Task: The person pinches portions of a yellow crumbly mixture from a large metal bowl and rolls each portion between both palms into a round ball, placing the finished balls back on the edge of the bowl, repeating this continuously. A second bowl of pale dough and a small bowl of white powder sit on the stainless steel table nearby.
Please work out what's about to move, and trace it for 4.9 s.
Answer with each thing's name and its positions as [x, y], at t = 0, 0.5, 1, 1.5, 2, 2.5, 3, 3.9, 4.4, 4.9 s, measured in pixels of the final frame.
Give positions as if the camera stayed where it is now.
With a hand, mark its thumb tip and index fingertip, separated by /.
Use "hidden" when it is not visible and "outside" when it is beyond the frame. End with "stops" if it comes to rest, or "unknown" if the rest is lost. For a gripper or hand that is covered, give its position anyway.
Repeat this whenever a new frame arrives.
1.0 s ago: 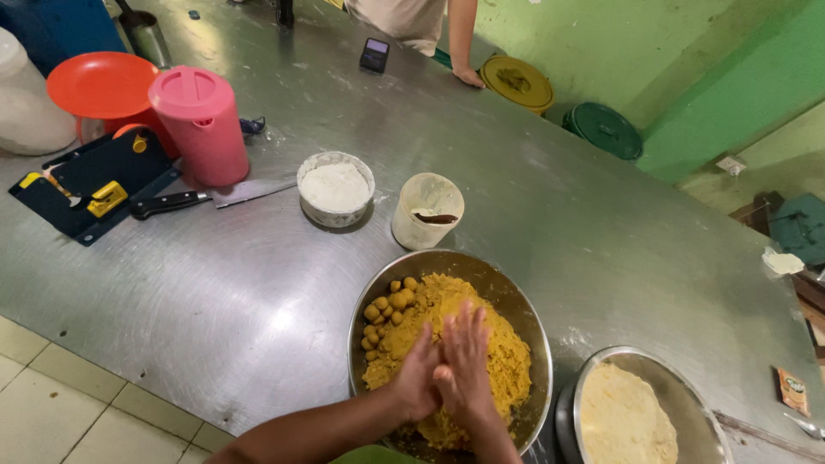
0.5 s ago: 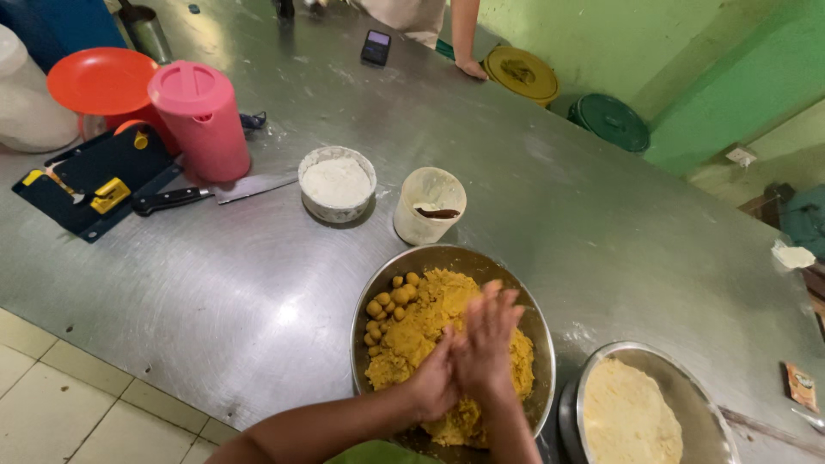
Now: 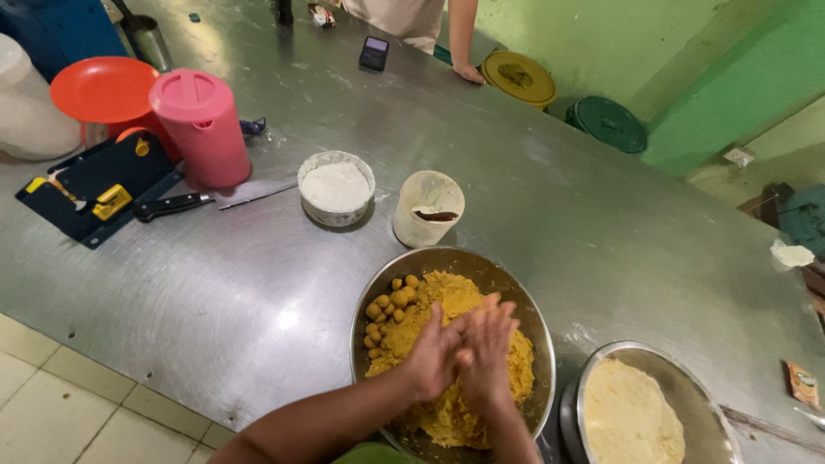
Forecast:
small yellow dough ball: hidden hidden [483, 246] [482, 236] [487, 238] [491, 244] [491, 244] [493, 244] [497, 252] [500, 260]
left hand: [439, 311]/[486, 315] [481, 335]/[496, 323] [487, 265]/[482, 235] [483, 252]/[468, 229] [486, 254]/[477, 235] [491, 260]/[480, 216] [491, 262]/[460, 198] [484, 259]/[487, 235] [488, 268]/[492, 243] [488, 263]/[495, 244]
right hand: [467, 340]/[484, 302] [492, 299]/[515, 255] [523, 276]/[520, 255] [497, 268]/[502, 239] [507, 268]/[498, 251] [524, 252]/[509, 238] [501, 266]/[483, 244] [500, 286]/[498, 261] [504, 291]/[503, 268] [505, 286]/[540, 272]

